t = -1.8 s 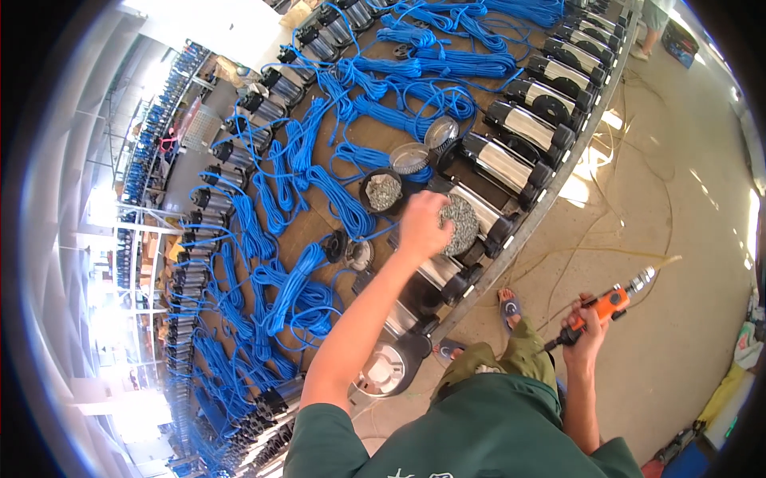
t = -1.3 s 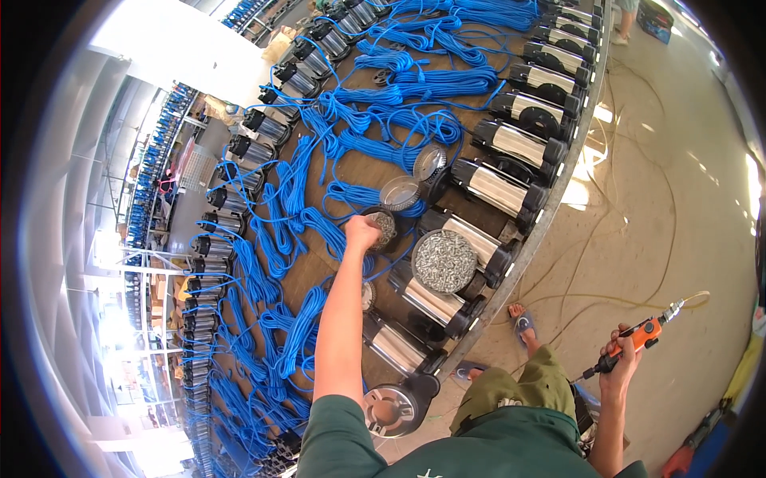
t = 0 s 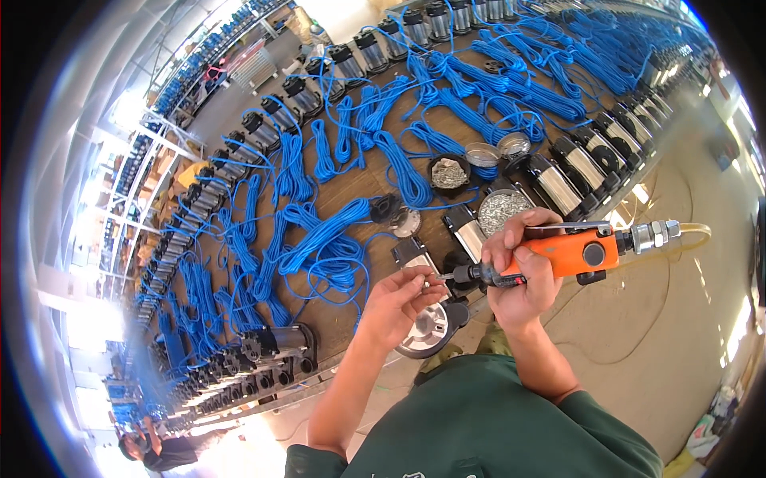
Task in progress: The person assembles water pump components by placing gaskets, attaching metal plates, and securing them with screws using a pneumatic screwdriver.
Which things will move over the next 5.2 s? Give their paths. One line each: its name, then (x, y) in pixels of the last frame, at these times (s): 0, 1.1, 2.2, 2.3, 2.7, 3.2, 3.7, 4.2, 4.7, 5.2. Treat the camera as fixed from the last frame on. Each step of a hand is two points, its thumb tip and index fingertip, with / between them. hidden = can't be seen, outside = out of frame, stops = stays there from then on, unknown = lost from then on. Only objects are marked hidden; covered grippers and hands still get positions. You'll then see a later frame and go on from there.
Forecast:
orange pneumatic screwdriver: (565, 253) (501, 268) (441, 268) (440, 270) (445, 265) (461, 308) (460, 309) (470, 306) (465, 318) (442, 319)
few small silver screws: (431, 281) (408, 285) hidden hidden hidden (367, 345) (394, 341) (406, 337) stops
left hand: (419, 279)/(430, 271) (397, 275)/(407, 293) (436, 348)/(398, 306) (435, 348)/(398, 306) (433, 348)/(394, 305) (357, 345)/(368, 336) (381, 338)/(394, 337) (391, 334)/(405, 335) (397, 335)/(409, 336) (361, 330)/(374, 325)
right hand: (523, 253)/(533, 216) (461, 271)/(466, 240) (408, 285)/(405, 262) (408, 286)/(404, 265) (410, 280)/(410, 264) (428, 320)/(422, 288) (428, 323)/(425, 293) (435, 322)/(435, 294) (429, 330)/(426, 307) (409, 333)/(407, 316)

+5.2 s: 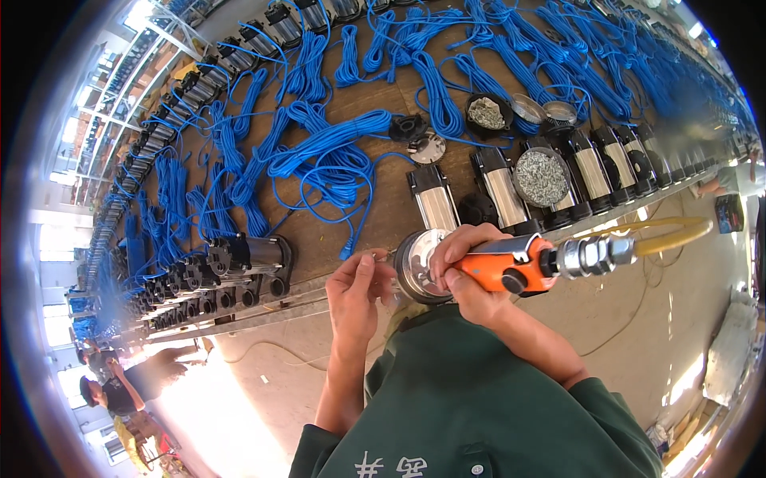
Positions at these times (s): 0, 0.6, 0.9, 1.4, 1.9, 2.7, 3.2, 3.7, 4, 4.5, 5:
orange pneumatic screwdriver: (505, 265) (569, 271) (587, 275) (560, 270) (541, 266) (605, 170) (595, 180) stops
water pump with shiny steel base: (424, 265) (424, 265) (424, 265) (424, 265) (457, 260) (452, 266) (342, 300) (285, 243) stops
steel and black water pump with white impeller: (434, 203) (434, 203) (434, 203) (434, 203) (434, 203) (434, 203) (434, 203) (434, 203) (433, 215) (437, 278) (498, 256)
left hand: (369, 258)/(384, 254) (400, 266)/(411, 266) (426, 269)/(437, 274) (459, 300)/(462, 273) (464, 282)/(451, 222) (440, 299)/(453, 244) (376, 338)/(315, 283) (335, 261)/(338, 273) (330, 264)/(338, 274) (372, 253)/(401, 248) (429, 261)/(430, 256)
right hand: (450, 274)/(457, 252) (523, 277)/(527, 233) (536, 278)/(549, 239) (512, 269)/(525, 244) (494, 272)/(496, 234) (587, 165)/(587, 170) (393, 241)/(360, 256) (299, 262)/(298, 217) (437, 270)/(437, 241) (464, 271)/(467, 257) (532, 231)/(527, 230)

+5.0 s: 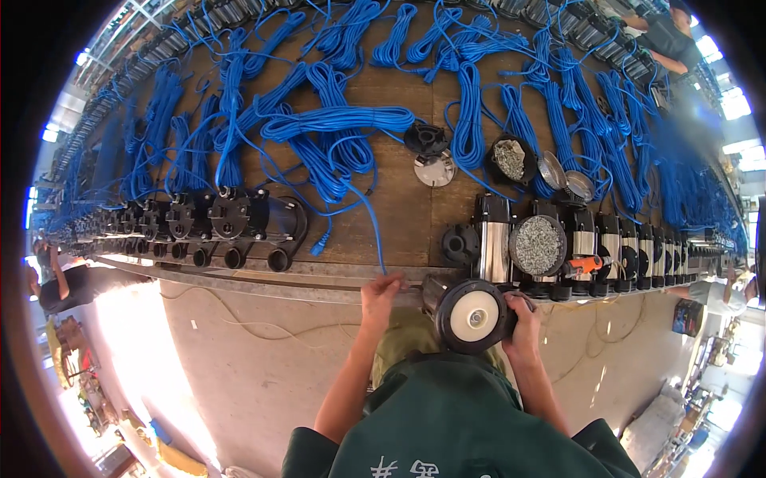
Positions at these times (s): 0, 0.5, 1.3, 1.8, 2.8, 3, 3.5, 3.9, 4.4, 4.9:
orange pneumatic screwdriver: (584, 264) (584, 264) (584, 264) (584, 264) (582, 266) (615, 277) (639, 371) (640, 391) (652, 367) (661, 336)
black round pump cover: (460, 245) (449, 246) (429, 278) (483, 312) (473, 312) stops
handful of small silver screws: hidden hidden hidden hidden hidden hidden (524, 230) (520, 235) (547, 237) (545, 280)
left hand: (395, 282)/(398, 277) (430, 260)/(445, 236) (388, 294)/(434, 241) (475, 336)/(477, 284) (491, 326)/(479, 267) (525, 262)/(541, 248) (529, 226)/(532, 229) (526, 222)/(528, 232) (549, 228)/(549, 230) (540, 267)/(535, 282)
right hand: (510, 299)/(505, 294) (507, 297)/(504, 292) (583, 295)/(583, 289) (578, 283)/(579, 278) (572, 261)/(565, 267) (609, 278)/(600, 275) (636, 359)/(642, 340) (645, 364)/(649, 347) (652, 345)/(653, 323) (650, 315)/(660, 289)

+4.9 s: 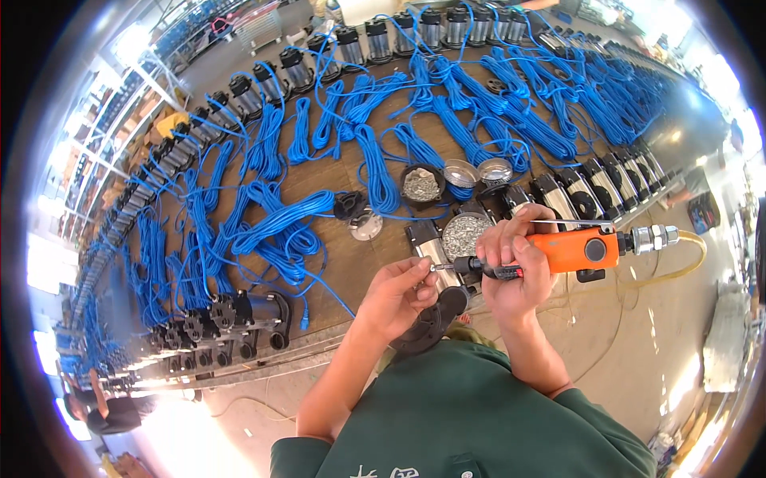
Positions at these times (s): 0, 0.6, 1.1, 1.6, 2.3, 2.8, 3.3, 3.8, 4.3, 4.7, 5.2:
orange pneumatic screwdriver: (565, 251) (515, 280) (467, 255) (448, 260) (461, 276) (430, 325) (444, 329) (443, 338) (429, 360) (447, 334) (444, 322)
steel and black water pump with white impeller: (425, 323) (425, 323) (425, 323) (413, 318) (406, 319) stops
handful of small silver screws: (434, 268) (407, 279) hidden hidden (352, 344) (371, 354) (398, 353) (384, 352) (372, 351) (364, 350) (369, 338)
left hand: (423, 259)/(427, 272) (399, 270)/(397, 283) (405, 268)/(411, 281) (430, 350)/(378, 301) (373, 336)/(363, 324) (353, 347)/(369, 344) (386, 347)/(398, 352) (419, 347)/(411, 335) (418, 346)/(410, 336) (356, 347)/(359, 336) (351, 328)/(373, 330)
right hand: (521, 241)/(523, 212) (471, 277)/(471, 244) (424, 261)/(425, 240) (410, 274)/(408, 254) (411, 287)/(411, 262) (392, 339)/(389, 312) (406, 347)/(400, 322) (406, 346)/(402, 332) (400, 361)/(390, 347) (406, 340)/(402, 309) (398, 332)/(399, 298)

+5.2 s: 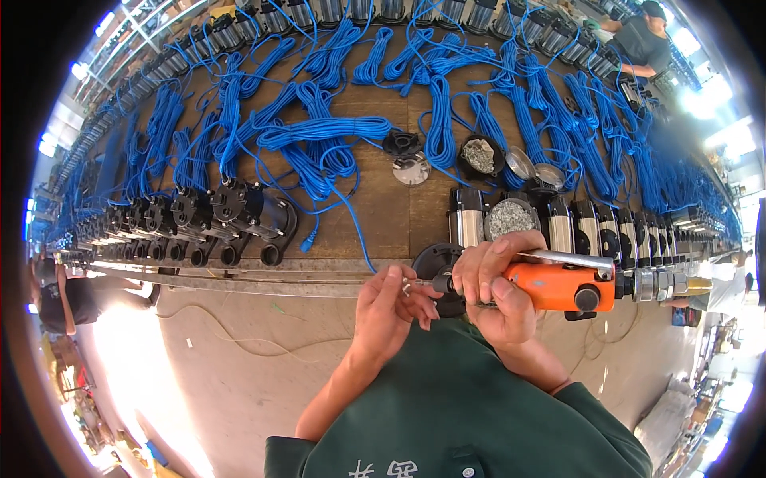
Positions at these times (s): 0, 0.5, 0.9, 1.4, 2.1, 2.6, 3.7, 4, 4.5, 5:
orange pneumatic screwdriver: (553, 287) (551, 281) (554, 268) (557, 261) (511, 242) (507, 243) (560, 318) (537, 328) (526, 326) (547, 318)
handful of small silver screws: (407, 284) (423, 270) (427, 260) (426, 252) hidden hidden hidden hidden hidden (371, 272)
left hand: (391, 266)/(414, 276) (410, 254)/(425, 272) (412, 241)/(427, 258) (415, 234)/(426, 253) (424, 237)/(429, 249) (392, 242)/(404, 247) (459, 320)/(469, 301) (450, 317)/(444, 311) (454, 317)/(444, 314) (369, 270)/(374, 259)
right hand: (492, 284)/(508, 247) (491, 273)/(501, 243) (497, 259)/(511, 235) (500, 251)/(514, 229) (456, 240)/(463, 216) (453, 244)/(458, 215) (510, 313)/(523, 291) (488, 317)/(501, 303) (481, 319)/(487, 300) (495, 311)/(496, 286)

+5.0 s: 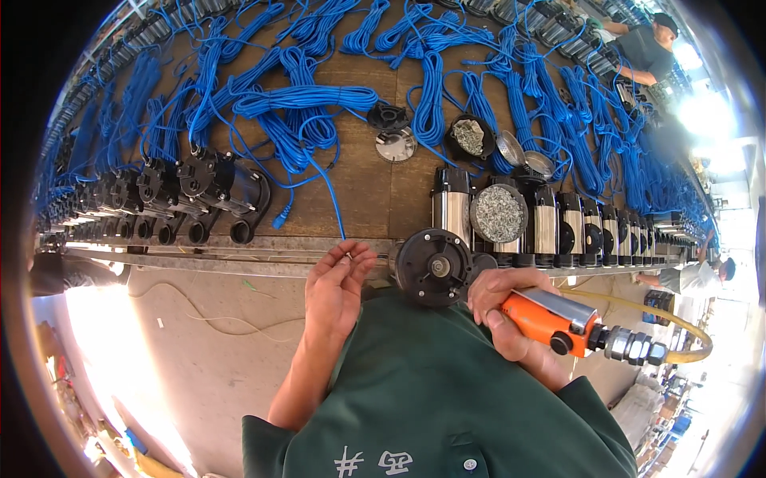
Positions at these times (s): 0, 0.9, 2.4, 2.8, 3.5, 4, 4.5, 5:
orange pneumatic screwdriver: (546, 319) (546, 271) (570, 275) (604, 280) (546, 294) (580, 317) (580, 318) (578, 302)
round steel strainer plate: (395, 145) (395, 145) (395, 145) (395, 145) (395, 145) (395, 145) (400, 157) (422, 190)
handful of small silver screws: (349, 256) (404, 274) (412, 260) (465, 259) hidden hidden hidden hidden
left hand: (348, 253)/(353, 241) (394, 265)/(405, 267) (399, 244)/(418, 239) (459, 251)/(466, 247) (453, 302)/(453, 231) (404, 196)/(401, 179) (382, 185)/(390, 175) (403, 220)/(400, 185)
right hand: (490, 308)/(494, 282) (479, 273)/(492, 240) (510, 274)/(524, 239) (563, 272)/(572, 246) (495, 278)/(509, 263) (529, 293)/(545, 273) (552, 301)/(566, 287) (556, 289)/(560, 275)

